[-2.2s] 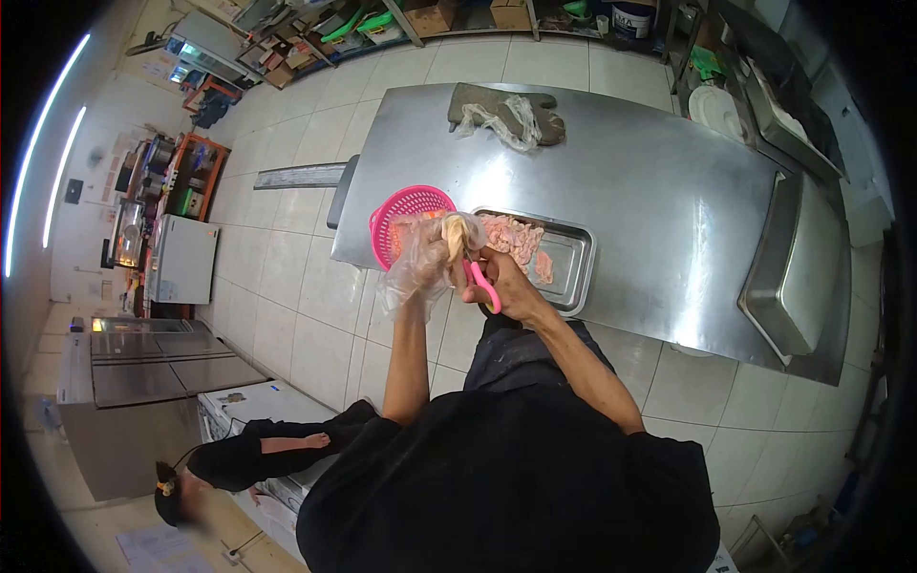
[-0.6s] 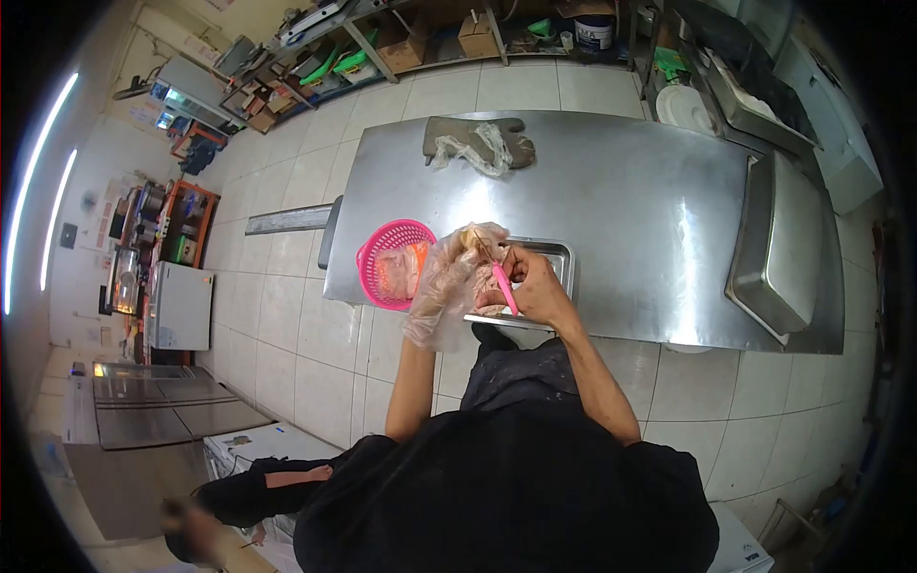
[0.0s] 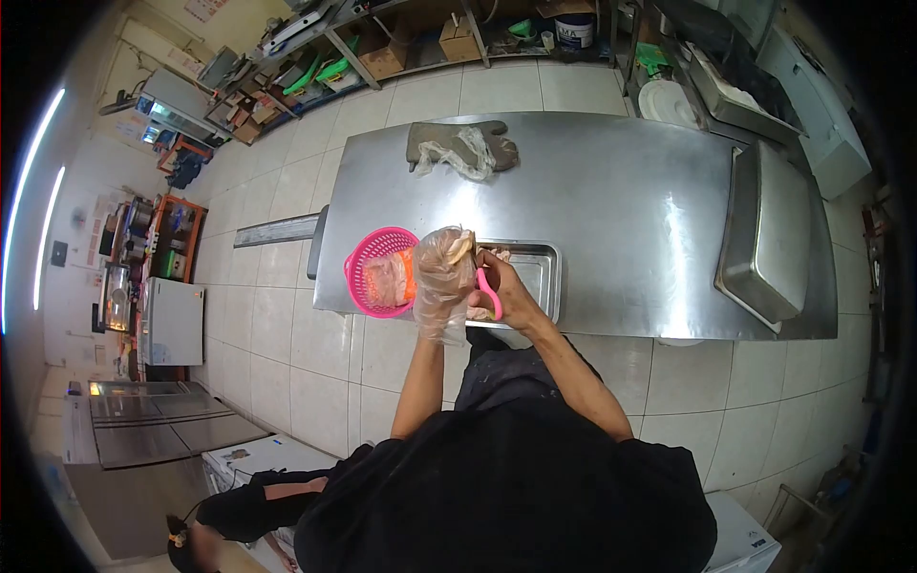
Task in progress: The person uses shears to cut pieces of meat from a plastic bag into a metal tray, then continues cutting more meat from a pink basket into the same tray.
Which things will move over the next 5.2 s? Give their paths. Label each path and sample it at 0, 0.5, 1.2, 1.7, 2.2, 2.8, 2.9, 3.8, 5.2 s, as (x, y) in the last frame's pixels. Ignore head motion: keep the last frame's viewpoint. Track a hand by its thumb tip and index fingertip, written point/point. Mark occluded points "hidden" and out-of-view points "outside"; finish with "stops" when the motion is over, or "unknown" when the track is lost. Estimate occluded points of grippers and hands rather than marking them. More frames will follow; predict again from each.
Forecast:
pink-handled kitchen shears: (480, 274) (458, 278) (464, 268) (466, 261) (473, 258) (489, 253) (495, 254) (520, 325) (434, 298)
pale yellowish piece of meat: (460, 248) (441, 259) (445, 251) (451, 246) (457, 249) (475, 258) (480, 257) (447, 276) (420, 280)
left hand: (464, 279)/(454, 258) (437, 280)/(439, 250) (453, 271)/(445, 255) (446, 273)/(440, 258) (462, 270)/(455, 263) (476, 283)/(483, 268) (488, 288)/(485, 263) (453, 261)/(448, 268) (430, 294)/(418, 286)
right hand: (459, 300)/(474, 279) (450, 296)/(453, 292) (455, 290)/(464, 283) (457, 279)/(462, 280) (468, 272)/(470, 275) (483, 266)/(481, 265) (490, 261)/(487, 260) (513, 338)/(518, 335) (422, 312)/(427, 308)

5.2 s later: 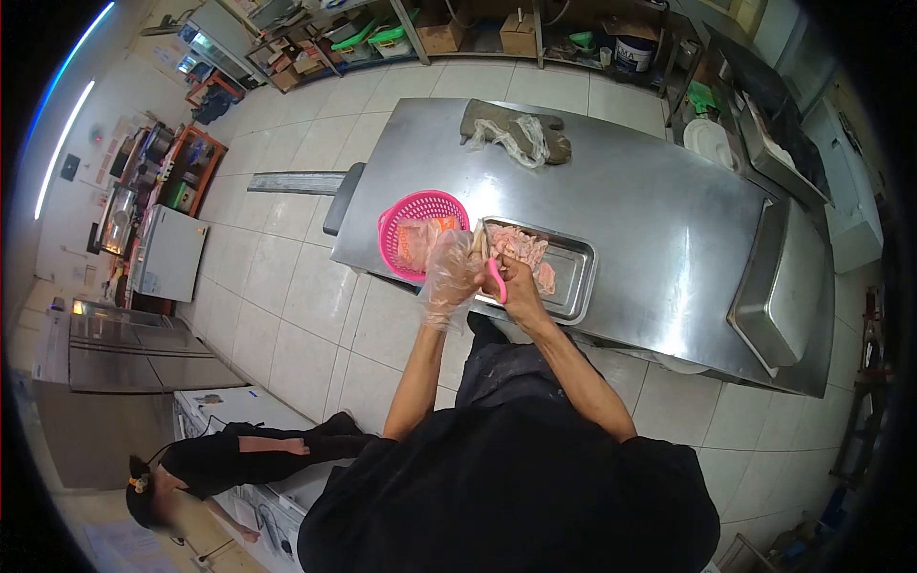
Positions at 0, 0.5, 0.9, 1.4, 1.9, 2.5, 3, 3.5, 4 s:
pink-handled kitchen shears: (491, 264) (503, 255) (520, 264) (535, 254) (545, 243) (543, 240) (550, 240) (565, 240) (657, 208)
pale yellowish piece of meat: (479, 244) (484, 243) (509, 235) (520, 226) (534, 224) (526, 226) (530, 229) (546, 233) (546, 272)
left hand: (486, 259)/(475, 248) (485, 256)/(483, 237) (513, 240)/(518, 239) (519, 237)/(521, 227) (535, 234)/(538, 225) (520, 243)/(519, 227) (526, 246)/(525, 231) (540, 250)/(541, 233) (549, 264)/(546, 259)
right hand: (478, 275)/(481, 273) (486, 279)/(509, 267) (504, 298)/(520, 272) (519, 281)/(529, 265) (536, 253)/(531, 256) (542, 248)/(533, 257) (550, 249)/(541, 259) (573, 251)/(551, 253) (663, 209)/(644, 220)

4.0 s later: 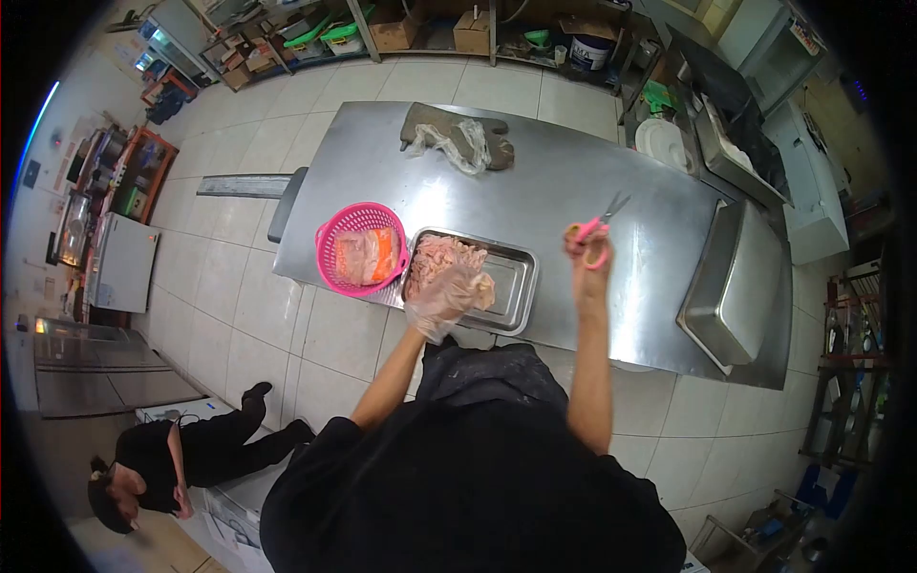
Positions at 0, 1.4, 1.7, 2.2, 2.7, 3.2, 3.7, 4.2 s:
pink-handled kitchen shears: (596, 226) (539, 309) (530, 302) (542, 314) (554, 322) (537, 312) (544, 311) (554, 307)
long pink piece of meat: hidden hidden hidden hidden hidden hidden (349, 273) (326, 267)
pink plastic basket: (361, 248) (361, 248) (361, 248) (361, 248) (361, 248) (361, 248) (361, 271) (361, 268)
clear and orange plastic bag of meat: (364, 255) (364, 255) (366, 257) (363, 256) (359, 256) (362, 258) (369, 277) (364, 276)
left hand: (483, 281)/(481, 275) (379, 262)/(375, 252) (340, 254)/(336, 251) (350, 261)/(344, 259) (339, 256)/(335, 254) (359, 253)/(347, 249) (352, 261)/(349, 260) (326, 259)/(329, 255)
right hand: (602, 228)/(582, 238) (522, 308)/(539, 306) (518, 301)/(532, 298) (527, 310)/(538, 310) (539, 319)/(549, 319) (523, 311)/(533, 311) (530, 310)/(540, 310) (541, 302)/(554, 302)

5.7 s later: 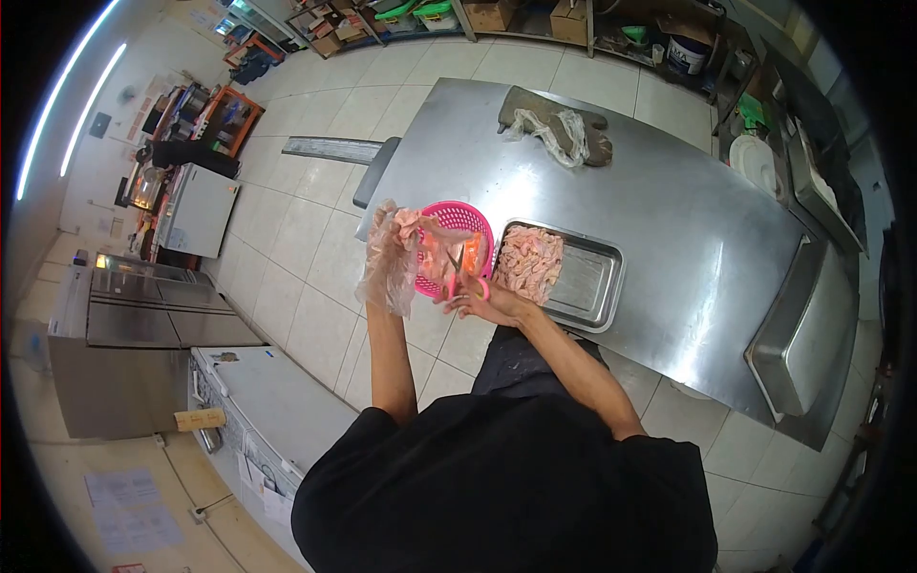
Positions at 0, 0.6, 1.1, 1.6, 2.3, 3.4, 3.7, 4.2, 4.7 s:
pink-handled kitchen shears: (460, 276) (502, 266) (567, 302) (521, 282) (530, 294) (549, 279) (551, 279) (560, 270) (558, 272)
long pink piece of meat: (410, 223) (479, 227) (522, 219) (523, 247) (545, 229) (542, 246) stops
left hand: (398, 221)/(394, 206) (471, 250)/(483, 243) (521, 226)/(526, 221) (530, 243)/(530, 221) (542, 234)/(542, 229) (549, 254)/(543, 252) (551, 259)/(544, 256) (556, 269)/(550, 255) (551, 267)/(548, 255)
right hand: (465, 273)/(448, 291) (491, 288)/(519, 276) (552, 322)/(570, 311) (503, 304)/(512, 278) (519, 319)/(521, 302) (528, 295)/(542, 288) (532, 289)/(539, 285) (556, 273)/(547, 275) (556, 278)/(545, 281)

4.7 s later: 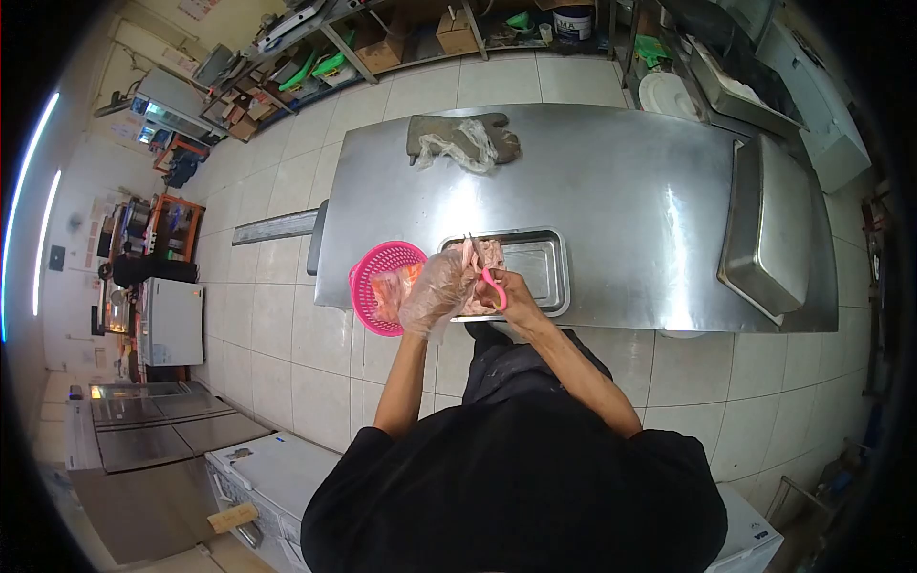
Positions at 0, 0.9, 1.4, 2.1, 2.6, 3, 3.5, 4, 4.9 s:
pink-handled kitchen shears: (483, 272) (491, 261) (492, 260) (497, 257) (578, 260) (512, 299) (508, 275) (485, 306) (469, 281)
long pink piece of meat: (468, 255) (476, 249) (478, 249) (483, 250) (477, 286) (466, 261) (442, 258) (454, 269) (449, 263)
left hand: (476, 270)/(470, 261) (477, 262)/(475, 252) (487, 263)/(483, 255) (495, 258)/(497, 256) (500, 287)/(502, 268) (484, 260)/(478, 224) (437, 262)/(433, 257) (466, 253)/(458, 228) (458, 281)/(448, 267)
right hand: (481, 279)/(476, 285) (486, 265)/(483, 270) (488, 267)/(490, 271) (495, 261)/(497, 273) (562, 264)/(579, 270) (507, 323)/(504, 310) (495, 293)/(518, 291) (490, 309)/(482, 323) (457, 291)/(463, 295)

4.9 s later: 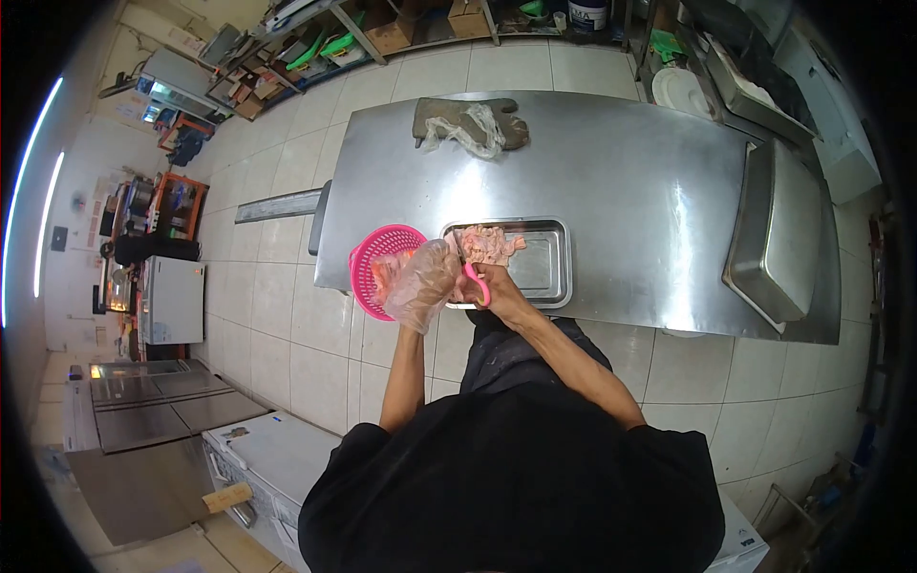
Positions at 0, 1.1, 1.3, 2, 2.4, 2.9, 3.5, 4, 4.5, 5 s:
pink-handled kitchen shears: (468, 269) (486, 249) (488, 246) (594, 190) (558, 283) (486, 276) (482, 287) (450, 278) (439, 288) (429, 295)
long pink piece of meat: (450, 249) (475, 239) (472, 238) (477, 275) (476, 250) (448, 238) (447, 255) (418, 249) (424, 254) (410, 248)
left hand: (458, 268)/(449, 253) (475, 246)/(467, 252) (473, 243)/(467, 247) (490, 272)/(492, 256) (492, 260)/(493, 237) (469, 248)/(439, 195) (456, 251)/(441, 227) (409, 253)/(399, 235) (415, 250)/(400, 232) (401, 241)/(385, 216)
right hand: (456, 279)/(462, 283) (482, 258)/(475, 259) (484, 254)/(480, 259) (592, 189)/(579, 199) (549, 283)/(548, 289) (474, 296)/(484, 285) (473, 304)/(471, 289) (448, 304)/(462, 280) (433, 317)/(422, 277) (436, 313)/(421, 310)

